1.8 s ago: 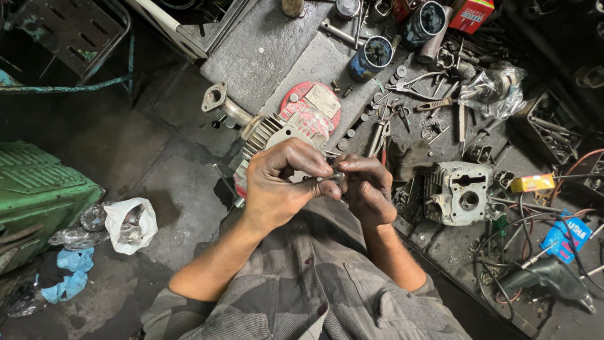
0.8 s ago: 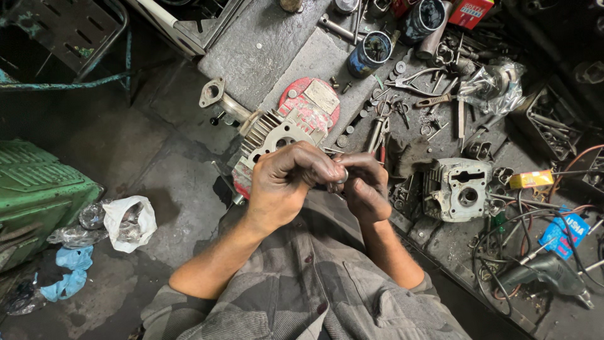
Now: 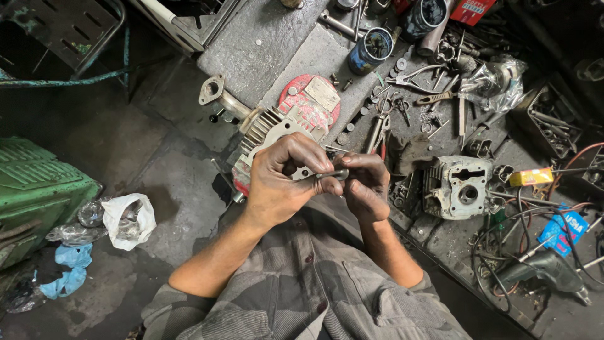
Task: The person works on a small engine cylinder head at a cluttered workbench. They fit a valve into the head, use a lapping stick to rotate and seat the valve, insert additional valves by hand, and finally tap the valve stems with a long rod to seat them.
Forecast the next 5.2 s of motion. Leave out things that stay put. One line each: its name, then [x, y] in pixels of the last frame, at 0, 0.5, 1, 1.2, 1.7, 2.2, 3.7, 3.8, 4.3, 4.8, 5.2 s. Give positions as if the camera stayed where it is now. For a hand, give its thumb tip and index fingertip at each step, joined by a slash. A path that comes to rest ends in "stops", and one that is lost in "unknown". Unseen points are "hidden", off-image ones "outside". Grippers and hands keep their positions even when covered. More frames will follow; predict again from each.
small engine valve: [332, 174] [343, 173] [316, 177] [323, 193] [294, 133] [288, 140] [289, 146] stops
left hand: [338, 183]/[321, 169] [325, 169]/[320, 178] [315, 206]/[313, 212] [318, 217]/[325, 229] [237, 134]/[225, 126] [243, 130]/[234, 110] [259, 142]/[270, 115] [259, 142]/[269, 117] [257, 143]/[267, 111] stops
right hand: [356, 187]/[350, 164] [351, 188]/[345, 161] [328, 192]/[342, 181] [330, 205]/[348, 186] [298, 137]/[304, 124] [302, 156]/[295, 145] [290, 151]/[297, 156] [289, 152]/[292, 154] stops

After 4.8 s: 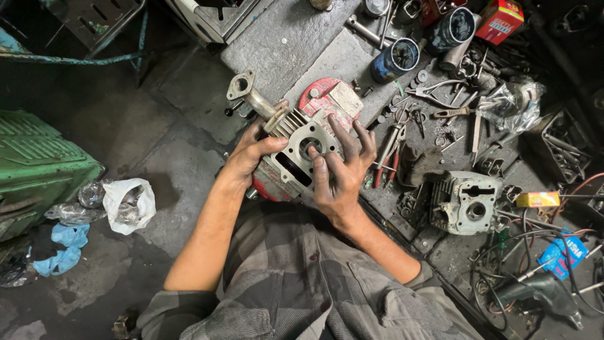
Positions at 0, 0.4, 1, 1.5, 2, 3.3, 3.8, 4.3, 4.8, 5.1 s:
small engine valve: [311, 149] [311, 149] [310, 147] [311, 147] [311, 146] [309, 146] [309, 146] [309, 146] [309, 146] [333, 135]
right hand: [313, 154]/[315, 156] [312, 152]/[314, 155] [309, 152]/[314, 152] [311, 153]/[313, 150] [311, 152]/[314, 149] [309, 153]/[314, 152] [309, 153]/[313, 154] [309, 155]/[311, 155] [308, 154]/[313, 152] [308, 155]/[311, 139]

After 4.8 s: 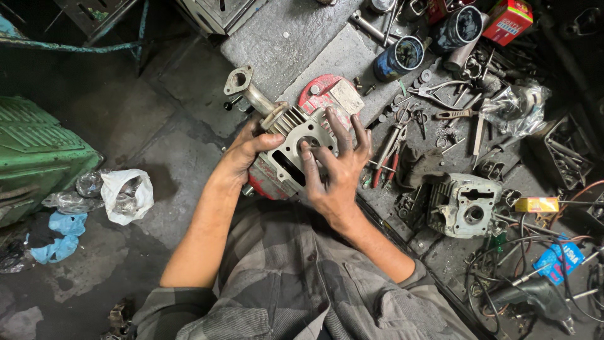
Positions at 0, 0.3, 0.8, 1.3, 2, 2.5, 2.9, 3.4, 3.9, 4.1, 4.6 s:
small engine valve: [308, 145] [333, 136] [368, 122] [397, 110] [383, 106] hidden hidden hidden hidden hidden hidden
T-handle valve seat tool: [388, 144] [388, 144] [388, 144] [388, 144] [388, 144] [388, 144] [388, 144] [388, 144] [390, 149] [389, 144] [473, 168]
dark olive rag: [417, 167] [417, 167] [417, 167] [417, 167] [417, 167] [417, 167] [431, 163] [448, 158] [486, 102] stops
left hand: [277, 139]/[288, 108] [277, 136]/[286, 106] [279, 133]/[284, 99] [279, 133]/[286, 104] [274, 134]/[274, 104] [269, 142]/[268, 108] [271, 153]/[262, 104] [271, 144]/[266, 102] [265, 138]/[264, 100] [270, 138]/[266, 101] [281, 137]/[275, 100]
right hand: [307, 154]/[311, 152] [306, 156]/[310, 140] [391, 184]/[391, 163] [399, 112]/[398, 105] [378, 103]/[380, 94] [383, 111]/[398, 98] [404, 145]/[413, 130] [520, 161]/[527, 160] [381, 179]/[386, 159] [371, 166]/[374, 149] [475, 177]/[480, 167]

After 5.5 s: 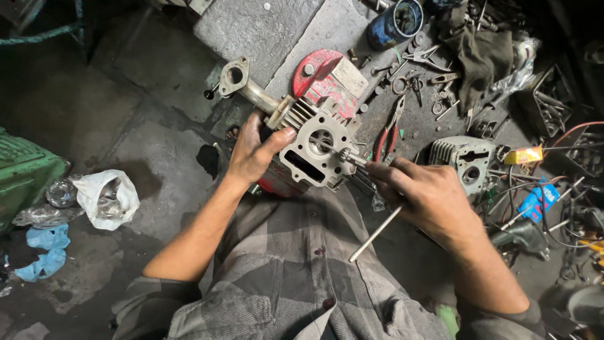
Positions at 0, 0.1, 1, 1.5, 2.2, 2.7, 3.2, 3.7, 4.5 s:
T-handle valve seat tool: [370, 168] [369, 165] [368, 177] [373, 181] [372, 182] [354, 165] [354, 160] [351, 152] [333, 149]
left hand: [288, 133]/[281, 119] [291, 134]/[284, 118] [301, 144]/[298, 116] [301, 147]/[296, 117] [300, 148]/[295, 119] [299, 145]/[286, 99] [301, 138]/[280, 96] [356, 184]/[340, 179] [335, 210]/[304, 151]
right hand: [385, 189]/[372, 169] [387, 188]/[375, 169] [398, 219]/[395, 200] [400, 212]/[396, 202] [396, 216]/[388, 196] [402, 205]/[347, 181] [358, 175]/[336, 157] [454, 159]/[443, 136] [366, 180]/[340, 150]

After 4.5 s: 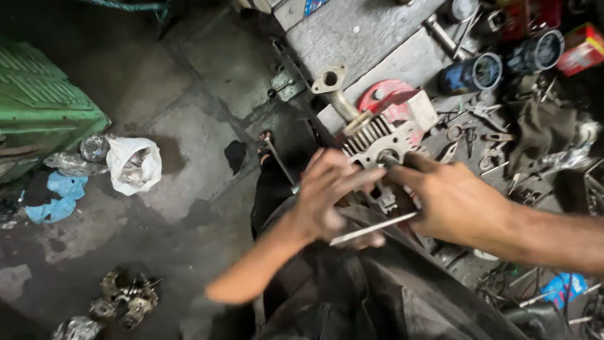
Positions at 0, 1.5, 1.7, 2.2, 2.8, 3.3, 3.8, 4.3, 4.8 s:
T-handle valve seat tool: [398, 172] [415, 187] [416, 185] [398, 176] [422, 195] [405, 181] [400, 182] [396, 184] [391, 186]
left hand: [392, 229]/[383, 163] [515, 155]/[481, 139] [517, 143]/[469, 122] [372, 257]/[365, 236] [523, 173]/[505, 144] [380, 257]/[349, 257] [465, 175]/[478, 142] [474, 200]/[408, 192] [370, 283]/[367, 234]
right hand: [415, 211]/[394, 177] [419, 190]/[410, 181] [471, 198]/[465, 165] [423, 226]/[394, 182] [457, 209]/[431, 188] [439, 225]/[421, 198] [419, 226]/[403, 190] [505, 207]/[518, 178] [406, 221]/[383, 189]

